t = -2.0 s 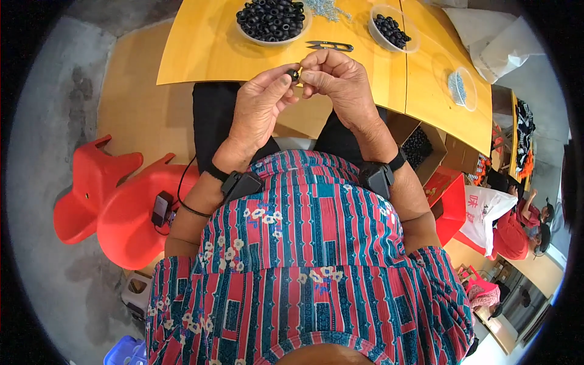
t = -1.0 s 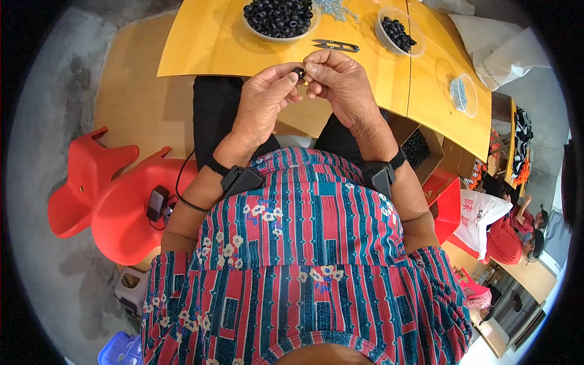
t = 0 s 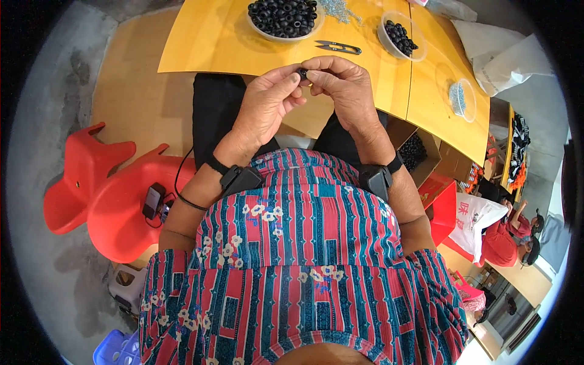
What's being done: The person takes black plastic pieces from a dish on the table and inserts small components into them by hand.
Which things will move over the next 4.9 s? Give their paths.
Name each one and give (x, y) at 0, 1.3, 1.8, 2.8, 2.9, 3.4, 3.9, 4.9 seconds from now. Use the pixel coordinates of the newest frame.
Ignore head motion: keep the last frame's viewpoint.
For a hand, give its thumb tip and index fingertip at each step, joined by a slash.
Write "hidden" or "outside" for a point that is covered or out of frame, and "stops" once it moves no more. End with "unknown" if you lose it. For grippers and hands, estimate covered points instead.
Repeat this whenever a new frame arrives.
round black plastic cap: (302, 74) (304, 74) (301, 73) (282, 77) (283, 77) (287, 80) stops
left hand: (293, 76)/(304, 68) (300, 82)/(304, 71) (292, 76)/(302, 67) (274, 79)/(285, 73) (275, 80)/(286, 74) (278, 83)/(289, 77) stops
right hand: (310, 75)/(306, 66) (315, 75)/(310, 69) (310, 76)/(308, 68) (309, 39)/(307, 32) (298, 40)/(295, 33) (326, 37)/(312, 36) (313, 52)/(303, 43) (307, 46)/(302, 43)

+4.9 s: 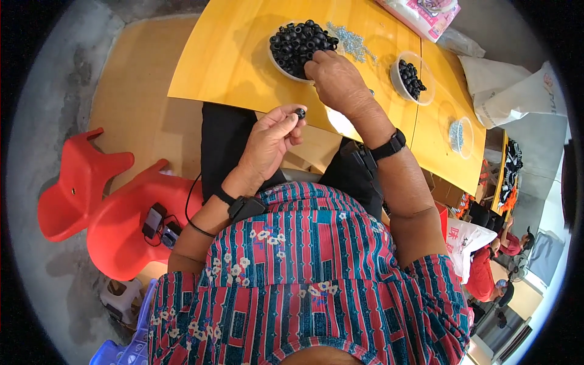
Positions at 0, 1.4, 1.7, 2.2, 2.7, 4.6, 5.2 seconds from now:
round black plastic cap: (300, 113) (299, 112) (298, 112) (297, 113) (296, 113) (312, 85) (307, 81)
small black plastic insert: hidden hidden hidden hidden hidden (323, 106) (315, 97)
left hand: (292, 116)/(301, 110) (290, 115)/(300, 108) (290, 114)/(300, 108) (288, 116)/(298, 109) (288, 115)/(297, 109) (305, 89)/(313, 82) (305, 85)/(311, 77)
right hand: (320, 79)/(316, 75) (327, 81)/(320, 72) (309, 73)/(310, 61) (299, 68)/(302, 57) (290, 62)/(298, 56) (322, 111)/(324, 103) (319, 98)/(320, 94)

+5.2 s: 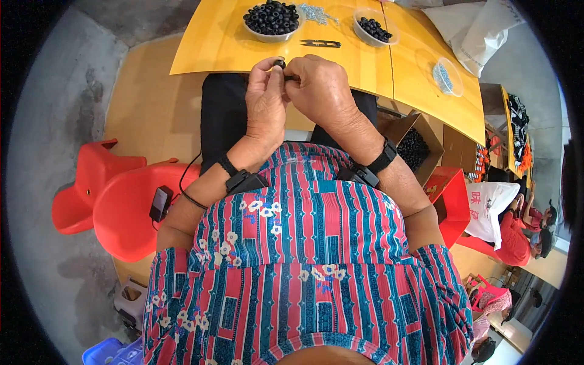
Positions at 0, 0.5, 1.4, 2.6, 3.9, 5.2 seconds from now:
round black plastic cap: (279, 65) (279, 65) (292, 66) (286, 65) (289, 71) (299, 78)
small black plastic insert: (290, 78) (288, 77) (313, 62) (297, 73) (307, 69) (307, 76)
left hand: (277, 68)/(282, 62) (276, 68)/(281, 63) (284, 71)/(291, 59) (284, 71)/(288, 63) (286, 76)/(290, 66) (293, 81)/(300, 73)
right hand: (294, 78)/(294, 74) (291, 82)/(293, 73) (320, 65)/(312, 59) (302, 80)/(301, 71) (313, 73)/(308, 66) (312, 79)/(312, 74)

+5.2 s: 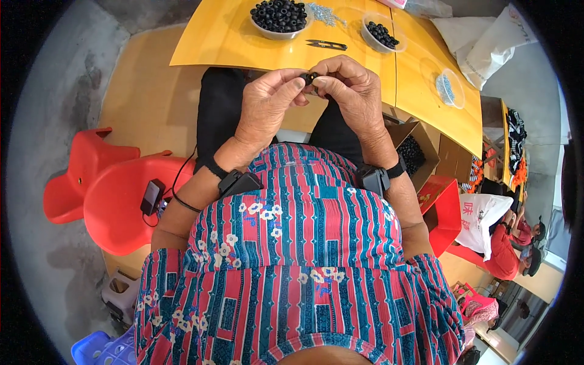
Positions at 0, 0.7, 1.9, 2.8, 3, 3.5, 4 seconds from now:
right hand: (318, 81)/(318, 76) (314, 79)/(316, 73) (315, 81)/(320, 72) (316, 83)/(318, 74) (316, 83)/(314, 76) (310, 82)/(310, 73) (312, 78)/(308, 68)

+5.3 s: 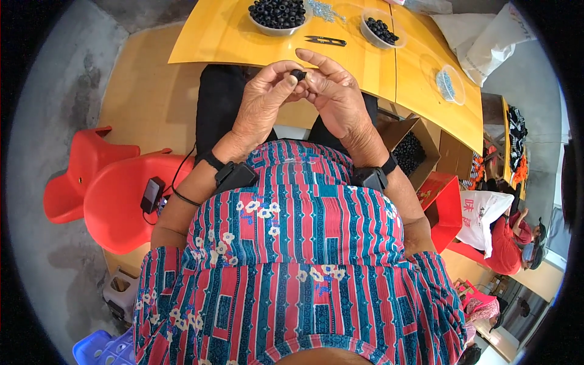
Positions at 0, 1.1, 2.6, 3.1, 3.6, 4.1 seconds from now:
left hand: (293, 77)/(299, 69) (296, 78)/(299, 71) (294, 81)/(296, 73) (299, 84)/(303, 71) (310, 81)/(311, 65) (310, 80)/(312, 63)
right hand: (310, 75)/(300, 55) (316, 74)/(302, 67) (316, 74)/(306, 69) (311, 76)/(307, 60) (304, 82)/(302, 66) (307, 81)/(307, 63)

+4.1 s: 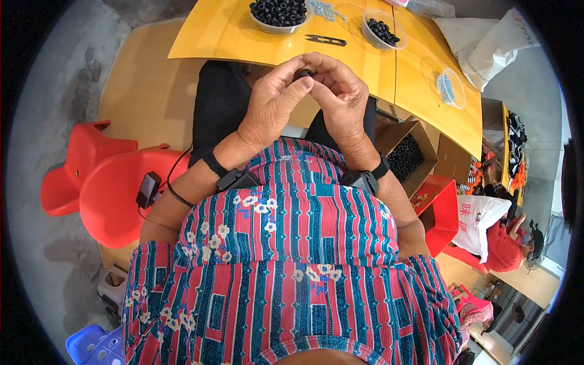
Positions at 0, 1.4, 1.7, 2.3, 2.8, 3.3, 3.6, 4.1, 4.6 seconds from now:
left hand: (310, 79)/(312, 62) (300, 74)/(301, 64) (297, 73)/(302, 70) (299, 71)/(299, 64) (299, 72)/(301, 68) (299, 74)/(305, 71) (299, 73)/(304, 69) (292, 66)/(305, 64) (292, 64)/(300, 59)
right hand: (307, 80)/(307, 63) (318, 71)/(309, 60) (316, 72)/(311, 62) (313, 72)/(310, 65) (313, 73)/(313, 68) (318, 73)/(313, 68) (316, 73)/(315, 66) (313, 73)/(313, 65) (310, 76)/(314, 70)

